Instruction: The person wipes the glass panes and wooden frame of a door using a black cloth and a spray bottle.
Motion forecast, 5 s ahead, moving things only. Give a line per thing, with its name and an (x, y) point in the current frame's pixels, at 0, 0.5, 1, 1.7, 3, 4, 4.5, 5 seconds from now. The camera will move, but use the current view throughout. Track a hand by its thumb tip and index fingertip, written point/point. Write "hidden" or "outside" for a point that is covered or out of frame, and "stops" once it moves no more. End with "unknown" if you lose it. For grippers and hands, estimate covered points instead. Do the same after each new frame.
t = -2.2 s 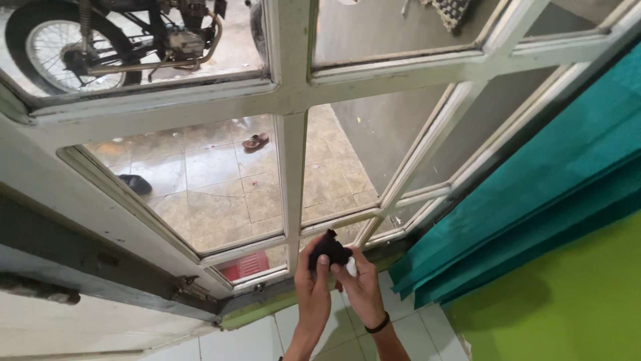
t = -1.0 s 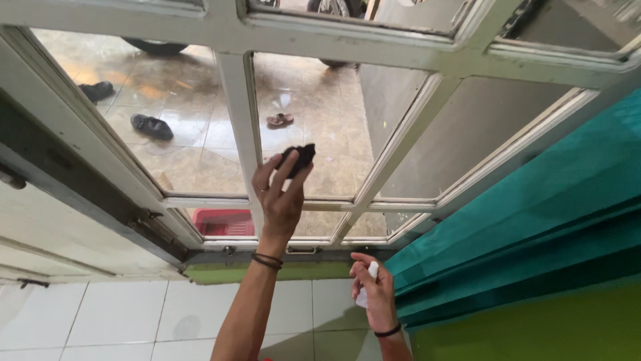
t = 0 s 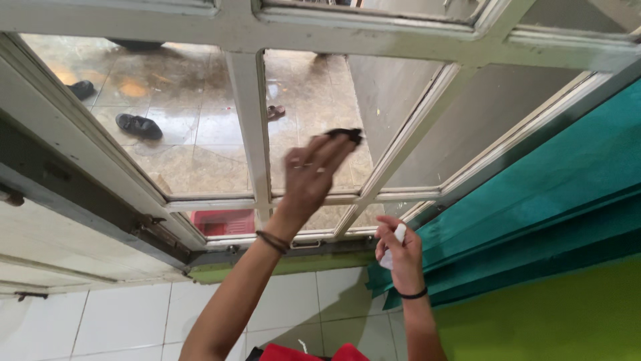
black cloth: (343, 138) (384, 130) (405, 76) (395, 123) (362, 172) (350, 191) (314, 194) (288, 192)
small clear spray bottle with white top: (394, 246) (408, 232) (413, 233) (405, 242) (402, 249) (394, 249) (399, 252) (392, 257)
left hand: (326, 159)/(346, 142) (369, 154)/(385, 131) (382, 114)/(408, 89) (387, 141)/(409, 119) (353, 187)/(371, 171) (341, 205)/(358, 191) (304, 212)/(320, 195) (277, 212)/(295, 191)
right hand: (383, 229)/(378, 220) (399, 215)/(394, 206) (403, 216)/(396, 206) (393, 224)/(386, 216) (389, 232)/(382, 224) (381, 235)/(375, 226) (386, 237)/(381, 228) (378, 242)/(373, 234)

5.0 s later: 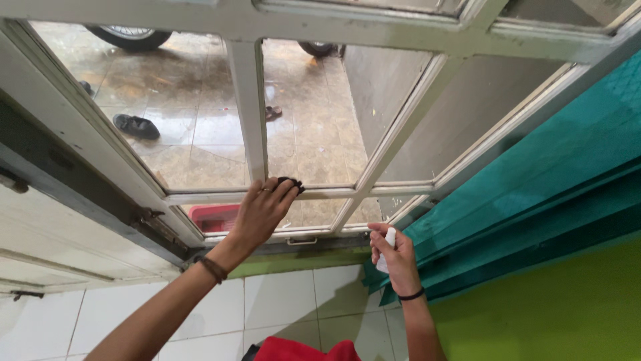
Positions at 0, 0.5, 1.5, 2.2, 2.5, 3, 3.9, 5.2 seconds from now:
black cloth: (287, 186) (284, 154) (318, 188) (296, 145) (299, 184) (321, 136) (310, 138) (282, 157)
small clear spray bottle with white top: (387, 250) (374, 248) (375, 257) (371, 257) (369, 258) (371, 249) (372, 255) (360, 261)
left hand: (276, 204)/(294, 185) (278, 164)/(290, 155) (320, 197)/(324, 188) (295, 156)/(302, 148) (296, 196)/(308, 188) (310, 155)/(324, 144) (307, 157)/(316, 150) (289, 163)/(288, 160)
right hand: (374, 235)/(368, 228) (361, 235)/(357, 229) (362, 243)/(357, 237) (359, 244)/(353, 239) (357, 246)/(352, 240) (359, 238)/(353, 230) (360, 242)/(354, 234) (347, 248)/(342, 242)

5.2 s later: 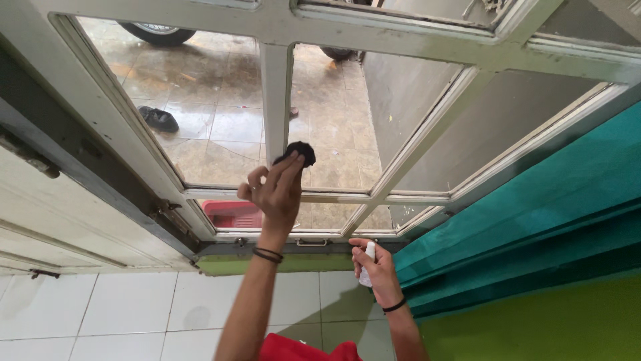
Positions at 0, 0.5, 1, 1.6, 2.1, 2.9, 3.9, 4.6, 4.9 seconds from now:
black cloth: (296, 155) (291, 190) (300, 130) (298, 185) (299, 186) (415, 98) (366, 184) (365, 184) (405, 118)
small clear spray bottle with white top: (368, 264) (367, 269) (387, 241) (382, 267) (450, 239) (437, 243) (423, 248) (416, 250) (415, 250)
left hand: (303, 162)/(302, 159) (293, 196)/(290, 192) (306, 143)/(301, 136) (302, 192)/(301, 184) (304, 193)/(302, 185) (403, 115)/(423, 105) (362, 193)/(375, 186) (359, 194)/(372, 187) (391, 139)/(413, 126)
right hand: (355, 251)/(350, 244) (355, 256)/(351, 249) (390, 235)/(385, 229) (379, 290)/(380, 278) (477, 257)/(459, 239) (429, 233)/(435, 234) (414, 238)/(419, 240) (403, 238)/(410, 242) (402, 239)/(410, 242)

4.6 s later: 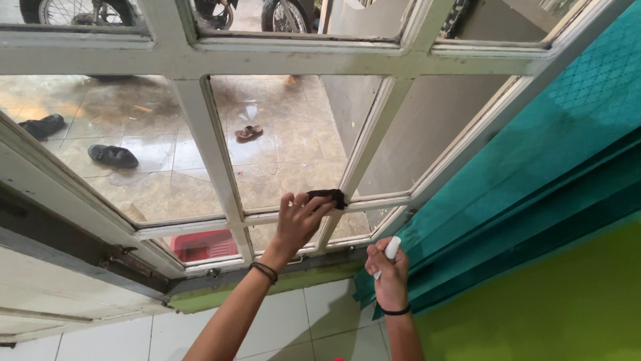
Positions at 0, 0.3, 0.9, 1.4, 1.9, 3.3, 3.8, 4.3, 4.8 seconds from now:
black cloth: (327, 199) (349, 132) (330, 193) (301, 94) (335, 108) (349, 128) (329, 193) (351, 123) (324, 201)
small clear spray bottle with white top: (387, 258) (386, 258) (386, 263) (382, 263) (378, 265) (372, 268) stops
left hand: (322, 209)/(334, 201) (340, 153)/(357, 139) (326, 202)/(334, 195) (309, 109)/(316, 99) (340, 123)/(347, 112) (333, 145)/(353, 132) (323, 204)/(335, 195) (347, 140)/(355, 130) (317, 209)/(329, 202)
right hand: (373, 248)/(380, 250) (372, 249)/(379, 251) (372, 254)/(378, 254) (368, 253)/(375, 256) (364, 255)/(372, 257) (358, 259)/(365, 261) (357, 261)/(365, 263) stops

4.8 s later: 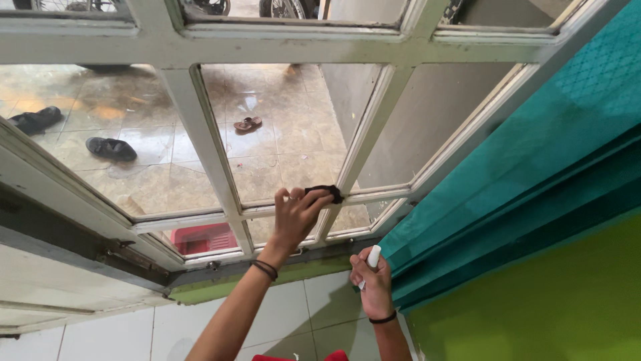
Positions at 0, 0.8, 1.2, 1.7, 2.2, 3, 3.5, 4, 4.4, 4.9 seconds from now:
black cloth: (324, 195) (327, 191) (336, 163) (318, 197) (262, 203) (246, 105) (303, 82) (357, 101) (358, 84) (347, 163)
small clear spray bottle with white top: (370, 267) (367, 268) (368, 267) (369, 269) (360, 271) (357, 270) (353, 269) (366, 263) (376, 258) (376, 260)
left hand: (316, 203)/(329, 196) (321, 200)/(333, 192) (332, 174)/(341, 165) (307, 206)/(322, 198) (251, 214)/(262, 205) (251, 113)/(248, 106) (302, 101)/(309, 85) (344, 118)/(361, 104) (345, 101)/(362, 86) (338, 179)/(348, 167)
right hand: (355, 259)/(363, 260) (352, 260)/(360, 261) (353, 259)/(361, 261) (354, 261)/(362, 262) (345, 262)/(353, 264) (342, 262)/(349, 263) (338, 262)/(345, 264) (351, 255)/(358, 256) (361, 247)/(368, 250) (362, 250)/(369, 253)

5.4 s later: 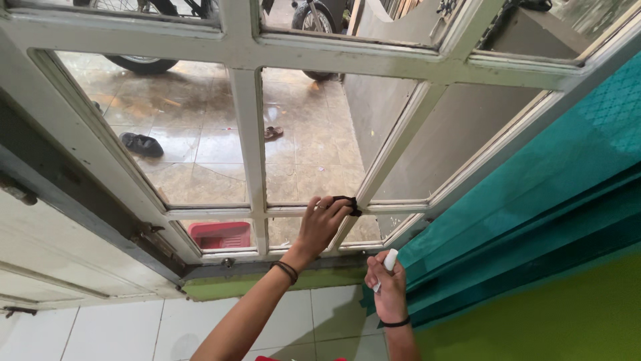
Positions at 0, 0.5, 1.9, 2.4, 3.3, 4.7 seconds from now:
black cloth: (345, 206) (277, 121) (408, 90) (349, 133) (274, 127) (281, 88)
small clear spray bottle with white top: (386, 270) (386, 266) (445, 181) (432, 176) (389, 187) (393, 212)
left hand: (338, 217)/(348, 208) (279, 138)/(278, 129) (402, 102)/(414, 89) (351, 148)/(357, 137) (282, 136)/(284, 129) (294, 107)/(296, 98)
right hand: (371, 260)/(379, 262) (372, 257)/(379, 260) (452, 175)/(438, 174) (435, 170)/(426, 168) (383, 183)/(379, 180) (388, 207)/(385, 206)

